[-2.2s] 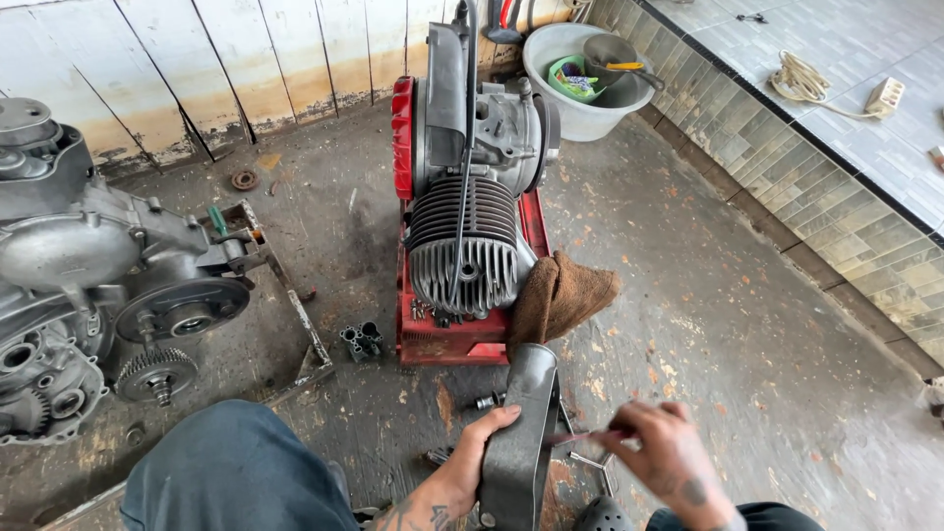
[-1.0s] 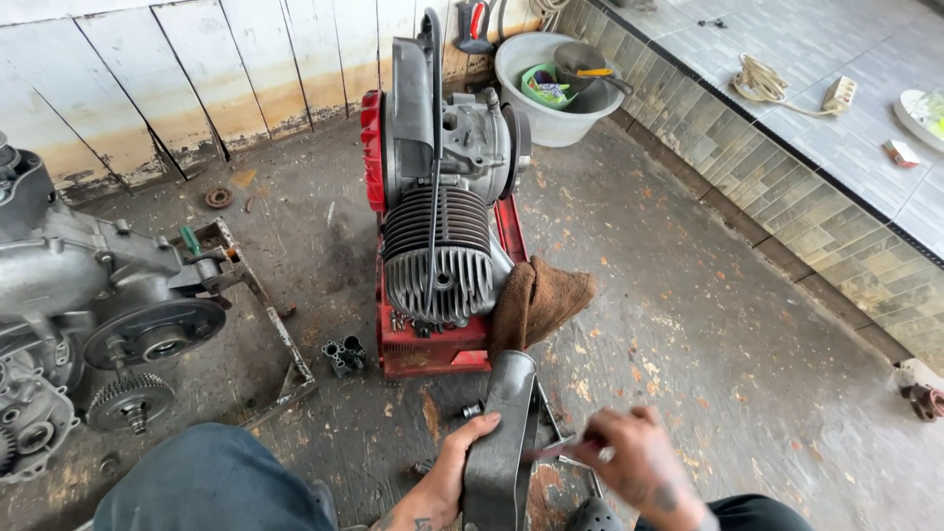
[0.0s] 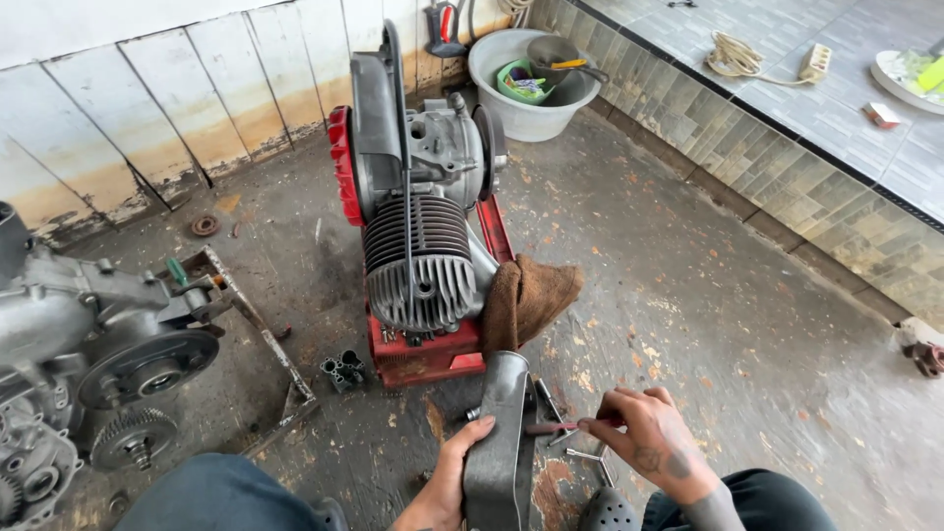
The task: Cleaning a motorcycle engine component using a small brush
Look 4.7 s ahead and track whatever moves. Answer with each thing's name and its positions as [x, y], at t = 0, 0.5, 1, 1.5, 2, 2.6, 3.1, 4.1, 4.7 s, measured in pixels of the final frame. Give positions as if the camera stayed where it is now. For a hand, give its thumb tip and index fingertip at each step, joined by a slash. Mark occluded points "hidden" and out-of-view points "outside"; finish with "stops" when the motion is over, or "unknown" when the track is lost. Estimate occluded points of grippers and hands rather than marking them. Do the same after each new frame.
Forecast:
pink toothbrush: [563, 426] [556, 455] [543, 478] [556, 434] [552, 468] [566, 425] [568, 423] [590, 403] [588, 388]
right hand: [578, 431]/[606, 437] [561, 465]/[574, 451] [530, 493]/[556, 472] [573, 438]/[596, 441] [555, 477]/[574, 462] [586, 426]/[606, 430] [580, 427]/[586, 421] [605, 413]/[609, 403] [600, 397]/[613, 384]

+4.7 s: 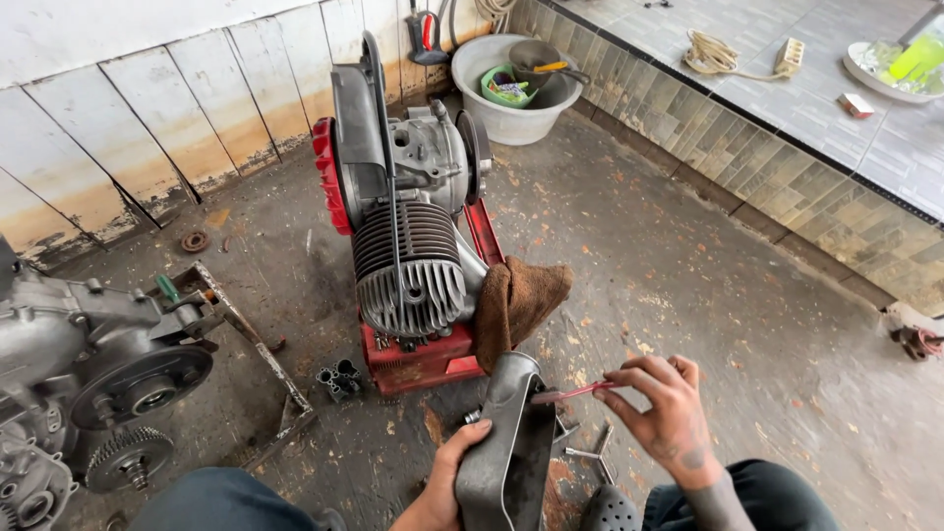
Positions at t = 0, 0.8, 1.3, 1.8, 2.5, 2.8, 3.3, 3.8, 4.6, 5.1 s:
gray metal carburetor air box: [507, 447] [498, 446] [503, 452] [492, 451] [500, 453] [510, 457] [486, 434] [451, 423] [456, 416] [465, 416]
pink toothbrush: [580, 391] [577, 392] [566, 407] [559, 412] [539, 479] [560, 455] [527, 472] [547, 490] [535, 482] [535, 479]
left hand: [480, 427]/[505, 437] [469, 426]/[496, 433] [478, 439]/[503, 444] [469, 440]/[496, 424] [487, 461]/[501, 404] [499, 477]/[507, 398] [480, 451]/[486, 385] [439, 449]/[441, 387] [449, 437]/[443, 375] [464, 443]/[453, 374]
right hand: [592, 399]/[604, 385] [590, 403]/[599, 399] [568, 417]/[578, 409] [571, 422]/[574, 417] [534, 496]/[531, 484] [549, 468]/[557, 455] [525, 478]/[539, 469] [559, 509]/[565, 499] [558, 498]/[555, 490] [556, 492]/[556, 482]

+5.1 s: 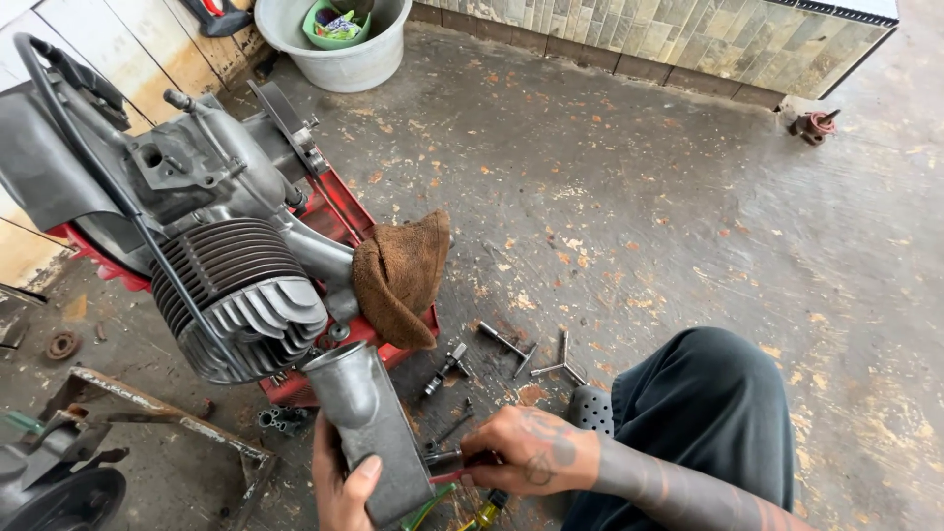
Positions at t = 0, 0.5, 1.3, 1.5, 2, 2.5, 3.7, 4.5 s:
gray metal carburetor air box: [372, 434] [390, 441] [403, 447] [406, 448] [384, 465] [371, 462] [394, 456] [389, 457]
pink toothbrush: [450, 476] [471, 426] [435, 371] [441, 381] [437, 367] [448, 450] [456, 376] [457, 388]
left hand: [373, 467]/[347, 392] [401, 474]/[375, 379] [397, 475]/[378, 391] [406, 474]/[375, 391] [373, 486]/[360, 397] [354, 477]/[350, 401] [359, 463]/[384, 408] [349, 465]/[379, 411]
right hand: [474, 480]/[474, 467] [498, 440]/[499, 421] [451, 380]/[441, 372] [449, 388]/[453, 384] [450, 375]/[462, 362] [459, 458]/[457, 427] [477, 380]/[481, 367] [484, 392]/[495, 391]

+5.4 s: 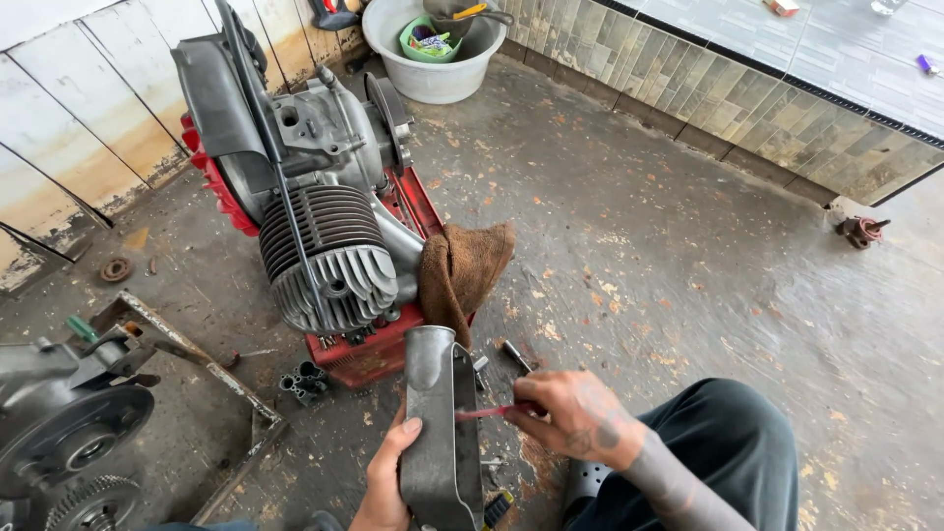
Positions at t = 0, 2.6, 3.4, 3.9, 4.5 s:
gray metal carburetor air box: [441, 429] hidden [440, 441] stops
pink toothbrush: [499, 412] [531, 404] [495, 400] [488, 454] [500, 443]
right hand: [509, 413]/[527, 417] [560, 407]/[570, 397] [511, 410]/[522, 401] [504, 447]/[513, 433] [528, 440]/[533, 433]

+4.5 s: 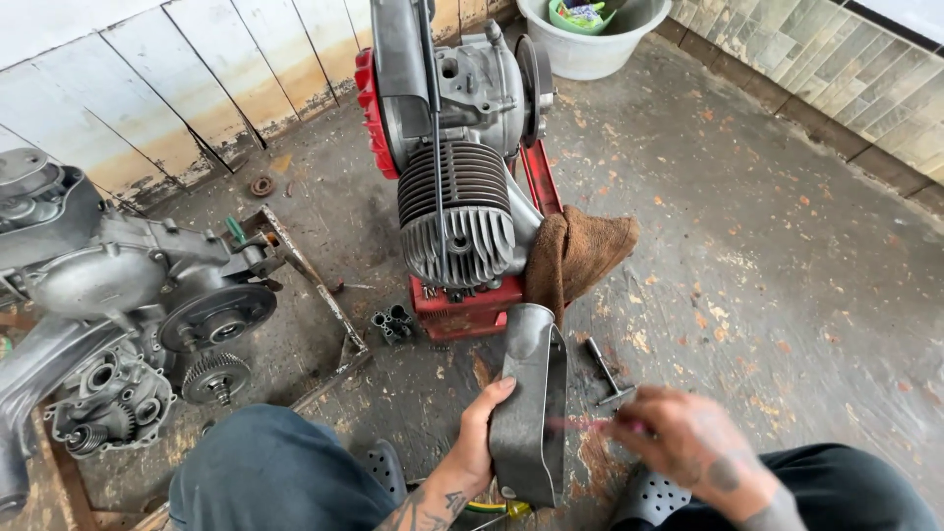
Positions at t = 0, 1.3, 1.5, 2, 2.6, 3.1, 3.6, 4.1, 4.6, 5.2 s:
gray metal carburetor air box: [528, 409] [540, 406] [539, 404] [541, 407] [539, 407] [544, 407] [548, 418] [542, 416] [546, 419] [538, 415]
pink toothbrush: [587, 423] [594, 436] [616, 390] [598, 445] [605, 412] [611, 403] [635, 408] [625, 420] [629, 425] [622, 412]
left hand: [504, 383]/[534, 383] [510, 384]/[538, 392] [509, 382]/[536, 388] [512, 382]/[541, 390] [511, 381]/[539, 390] [515, 381]/[544, 390] [523, 387]/[557, 395] [522, 383]/[552, 391] [524, 388]/[557, 393] [514, 388]/[547, 391]
right hand: [617, 430]/[623, 425] [615, 434]/[631, 432] [638, 407]/[652, 407] [617, 447]/[631, 445] [630, 420]/[642, 420] [633, 422]/[653, 422] [655, 427]/[666, 428] [636, 436]/[649, 431] [641, 435]/[656, 432] [637, 426]/[650, 421]

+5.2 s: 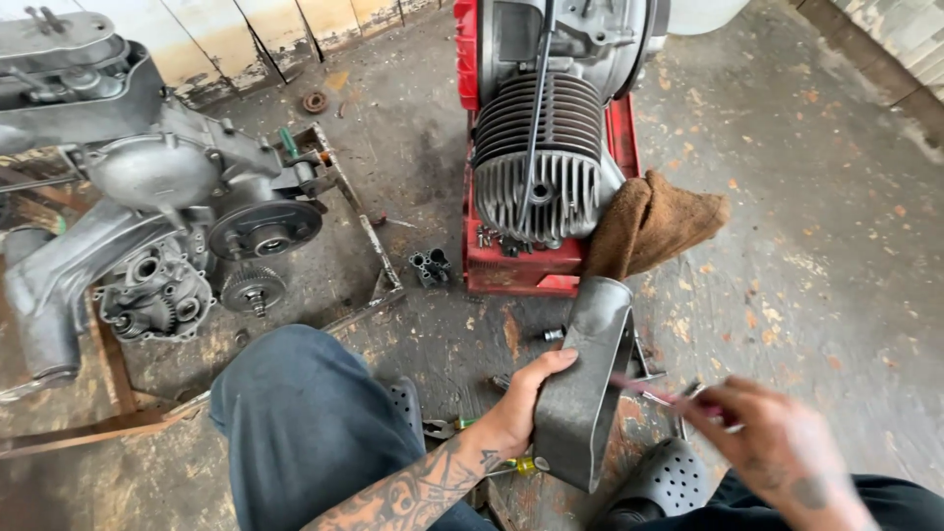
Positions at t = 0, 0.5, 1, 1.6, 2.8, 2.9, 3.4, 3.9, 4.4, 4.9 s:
gray metal carburetor air box: [583, 385] [579, 380] [581, 379] [579, 378] [625, 446] [636, 467] outside [581, 365] [582, 275] [534, 224]
pink toothbrush: [667, 398] [661, 398] [641, 426] [660, 403] [755, 401] [855, 436] outside [895, 317] [692, 190] [618, 167]
left hand: [564, 353]/[594, 363] [560, 350]/[590, 358] [563, 350]/[598, 361] [560, 347]/[586, 360] [611, 385]/[641, 410] [619, 408]/[651, 424] [612, 513]/[637, 498] [573, 370]/[584, 314] [533, 252]/[596, 255] [490, 175]/[566, 185]
right hand: [682, 415]/[695, 413] [679, 422]/[698, 422] [660, 430]/[681, 435] [677, 422]/[691, 420] [778, 431]/[790, 411] [857, 477]/[883, 452] outside outside [755, 225]/[752, 196] [672, 166]/[658, 144]

